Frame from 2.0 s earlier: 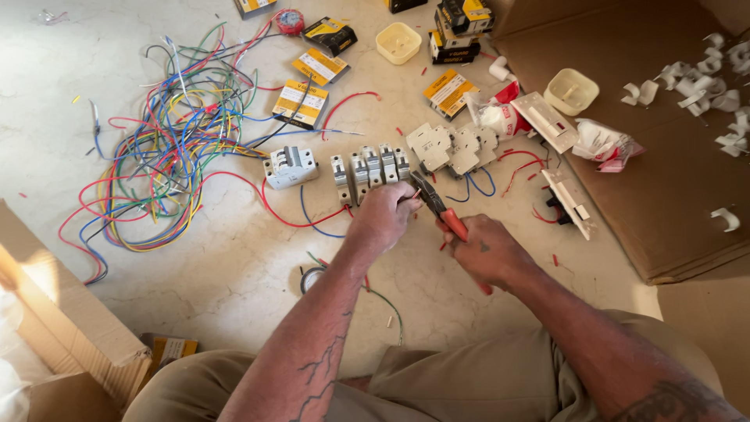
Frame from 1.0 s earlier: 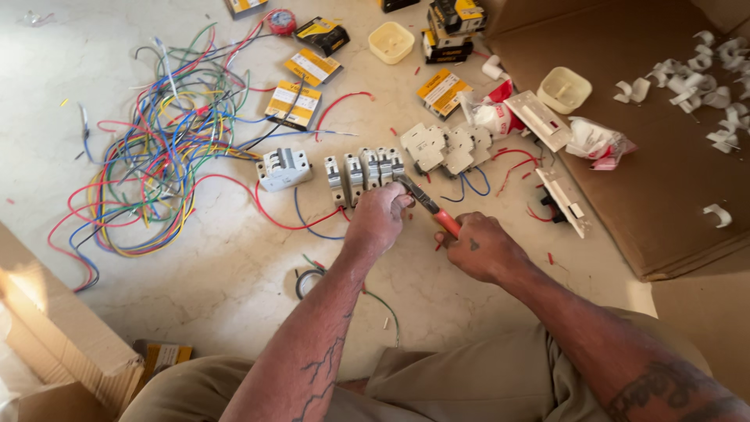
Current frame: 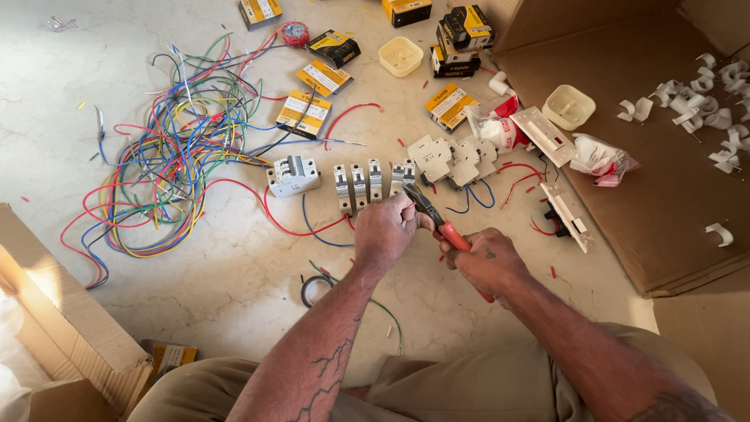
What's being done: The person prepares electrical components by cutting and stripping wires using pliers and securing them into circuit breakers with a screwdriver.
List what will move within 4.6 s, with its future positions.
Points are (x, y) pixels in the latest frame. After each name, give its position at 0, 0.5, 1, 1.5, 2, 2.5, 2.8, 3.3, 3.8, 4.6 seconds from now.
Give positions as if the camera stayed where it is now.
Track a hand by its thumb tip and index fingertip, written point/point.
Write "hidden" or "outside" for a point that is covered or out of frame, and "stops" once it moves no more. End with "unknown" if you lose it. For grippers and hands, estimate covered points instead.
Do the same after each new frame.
red-handled pliers: (451, 234) (455, 225) (421, 259) (422, 274) stops
yellow screwdriver: hidden hidden (438, 216) (433, 212) (421, 203) (438, 225) (420, 210) (432, 202) (442, 210) (452, 213)
short red wire: (404, 204) (378, 197) (381, 193) (398, 206) (398, 211) (406, 220) (397, 211) (404, 213) (407, 216) (411, 215)
white single-pole circuit breaker: (375, 181) (370, 169) (371, 166) (377, 167) stops
white single-pole circuit breaker: (359, 186) (352, 174) (349, 172) (352, 174) (358, 173) stops
left hand: (408, 210)/(403, 216) (390, 202)/(377, 207) (402, 186)/(399, 198) (404, 203)/(407, 206) (402, 216)/(405, 214) (397, 222)/(408, 218) (400, 215)/(402, 209) (401, 219)/(403, 215) (404, 220)/(407, 216) (408, 219)/(407, 217)
right hand: (449, 254)/(447, 262) (447, 240)/(449, 253) (422, 288)/(443, 269) (436, 239)/(446, 213) (414, 222)/(418, 198) (422, 209)/(419, 229) (417, 223)/(418, 204) (416, 213)/(423, 220) (417, 214)/(417, 231) (429, 214)/(424, 224)

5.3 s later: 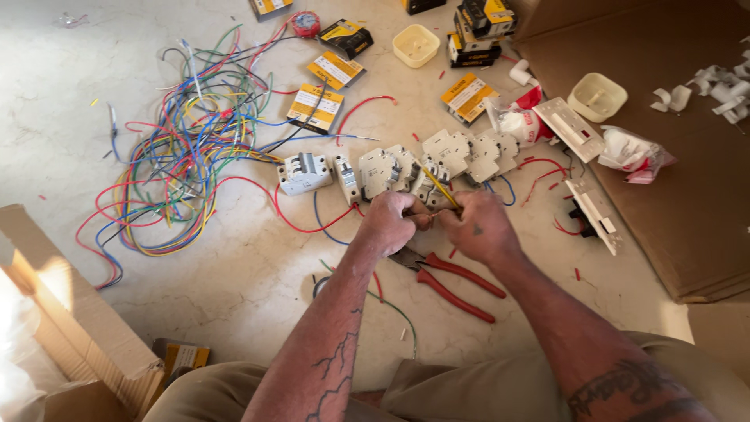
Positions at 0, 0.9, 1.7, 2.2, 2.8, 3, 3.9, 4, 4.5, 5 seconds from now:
yellow screwdriver: (446, 193) (455, 193) (469, 191) (496, 158) (493, 160) (482, 161) (482, 181) (479, 182) (476, 182) (489, 158)
white single-pole circuit breaker: (436, 186) (436, 186) (442, 187) (461, 190) (455, 189) (451, 190) (444, 189) (443, 190) (441, 192) (462, 195)
left hand: (424, 223)/(425, 219) (425, 215)/(424, 212) (427, 208)/(425, 207) (428, 211)/(425, 205) (429, 212)/(424, 209) (429, 215)/(423, 211) (435, 220)/(415, 185) (433, 216)/(416, 186) (424, 215)/(416, 193) (421, 211)/(414, 204)
right hand: (443, 214)/(451, 214) (437, 212)/(439, 212) (449, 194)/(467, 198) (472, 173)/(476, 172) (471, 171)/(483, 178) (465, 172)/(479, 179) (459, 182)/(461, 183) (459, 182)/(459, 184) (452, 184)/(458, 183) (465, 176)/(480, 171)

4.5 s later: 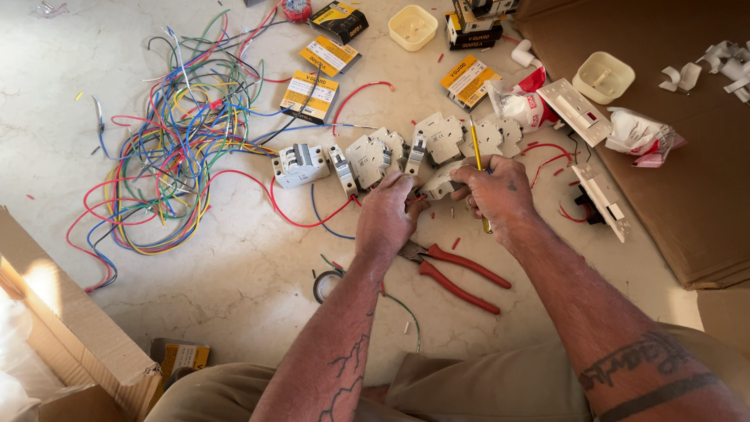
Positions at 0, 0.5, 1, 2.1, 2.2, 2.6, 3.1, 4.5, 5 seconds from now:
yellow screwdriver: (479, 170) (492, 145) (445, 162) (470, 165) (468, 169) (462, 166) (447, 165) (489, 166) (506, 162)
short red wire: (416, 196) (414, 194) (413, 185) (420, 181) (422, 188) (422, 191) (422, 184) (426, 191) (430, 190)
white single-pole circuit breaker: (443, 182) (464, 184) (434, 192) (455, 204) (455, 204) (455, 204) (455, 204) (466, 194) (466, 171)
left hand: (426, 206)/(417, 183) (423, 201)/(415, 194) (415, 190)/(419, 182) (423, 186)/(421, 182) (424, 192)/(421, 187) (426, 195)/(423, 190) (422, 190)/(423, 186) (429, 197)/(427, 189) (432, 196)/(431, 188)
right hand: (454, 173)/(460, 171) (467, 164)/(483, 158) (432, 191)/(445, 157) (436, 176)/(432, 181) (435, 179)/(430, 183) (434, 185)/(433, 186) (431, 190)/(428, 172) (464, 180)/(488, 191) (477, 158)/(482, 174)

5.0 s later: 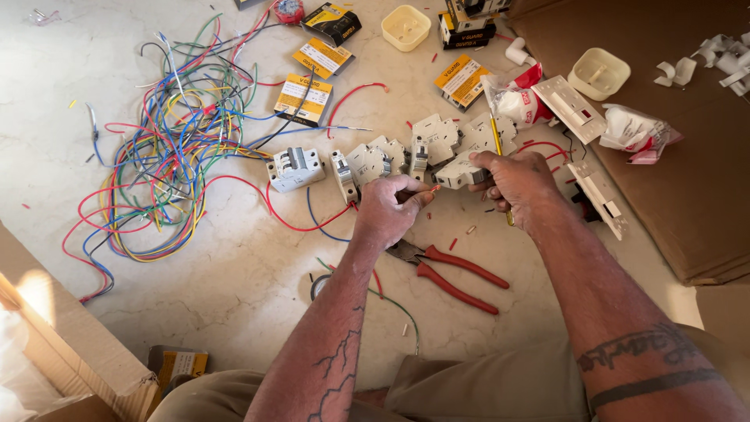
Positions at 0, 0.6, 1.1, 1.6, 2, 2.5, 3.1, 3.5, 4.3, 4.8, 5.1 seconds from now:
yellow screwdriver: (502, 162) (485, 168) (481, 176) (482, 188) (478, 188) (467, 197) (465, 200) (468, 193) (466, 197) stops
white single-pole circuit breaker: (462, 171) (450, 175) (445, 181) (439, 188) (443, 187) (444, 185) (445, 186) (442, 183) (438, 181) stops
left hand: (428, 197)/(427, 189) (423, 191)/(417, 182) (431, 201)/(419, 175) (420, 204)/(419, 185) (419, 201)/(417, 183) (420, 202)/(420, 183) (421, 203)/(419, 185) (418, 200)/(415, 187) (412, 198)/(412, 183) stops
right hand: (472, 158)/(477, 173) (453, 167)/(462, 180) (448, 170)/(454, 184) (492, 198)/(500, 189) (477, 193)/(480, 182) (459, 205)/(486, 189) (462, 209)/(476, 187) (473, 199)/(503, 195) (455, 204)/(482, 183) (461, 199)/(486, 200) (457, 209)/(489, 206)

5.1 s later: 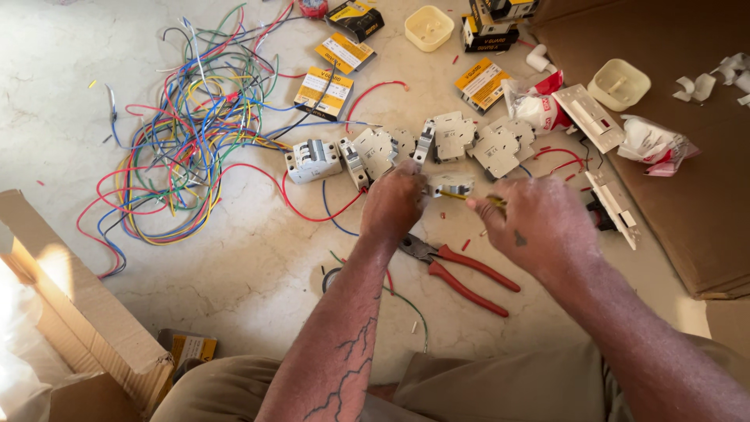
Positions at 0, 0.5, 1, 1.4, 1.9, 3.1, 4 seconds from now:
yellow screwdriver: (480, 200) (474, 208) (466, 205) (466, 216) (459, 225) (464, 230) (460, 223)
white single-pole circuit breaker: (450, 185) (453, 185) (451, 189) (449, 188) (445, 191) (447, 182) (452, 168)
left hand: (426, 192)/(427, 184) (424, 190)/(424, 184) (426, 186)/(424, 191) (425, 184)/(421, 190) (418, 191)/(418, 188) (427, 164)/(418, 188) (431, 161)/(433, 169)
right hand: (475, 209)/(506, 209) (469, 216)/(493, 203) (471, 212)/(500, 231) (463, 226)/(483, 230) (447, 259)/(479, 252) (459, 235)/(472, 230) (460, 229)/(463, 233)

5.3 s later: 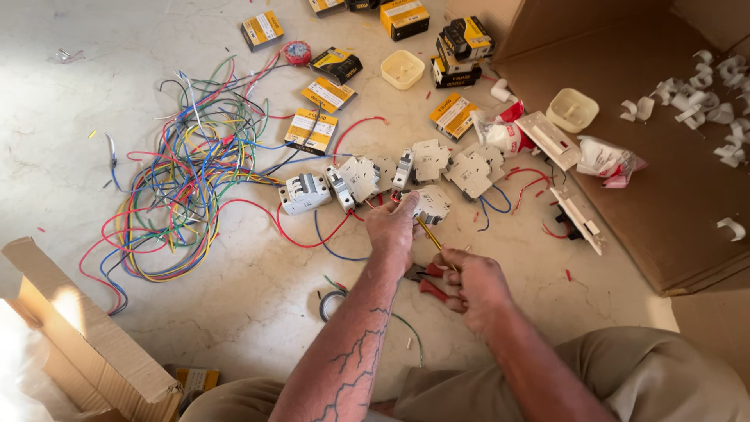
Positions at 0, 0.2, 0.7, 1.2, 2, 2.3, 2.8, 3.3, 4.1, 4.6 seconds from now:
yellow screwdriver: (439, 246) (442, 243) (439, 248) (438, 240) (438, 248) (438, 250) (434, 239) (434, 240) (431, 241) (429, 232)
white single-pole circuit breaker: (430, 204) (430, 205) (428, 208) (428, 201) (431, 207) (431, 207) (426, 200) (424, 203) (423, 207) (427, 186)
left hand: (414, 193)/(418, 205) (415, 193)/(418, 200) (414, 195)/(419, 203) (414, 193)/(416, 201) (417, 198)/(419, 207) (416, 197)/(420, 205) (409, 192)/(413, 198) (409, 197)/(415, 203) (412, 195)/(412, 203) (409, 182)/(418, 189)
right hand: (445, 251)/(437, 263) (442, 253)/(452, 254) (443, 250)/(435, 263) (440, 249)/(443, 253) (445, 248)/(431, 268) (450, 252)/(436, 270) (431, 266)/(443, 251) (433, 248)/(445, 262) (434, 245)/(441, 270) (433, 235)/(431, 257)

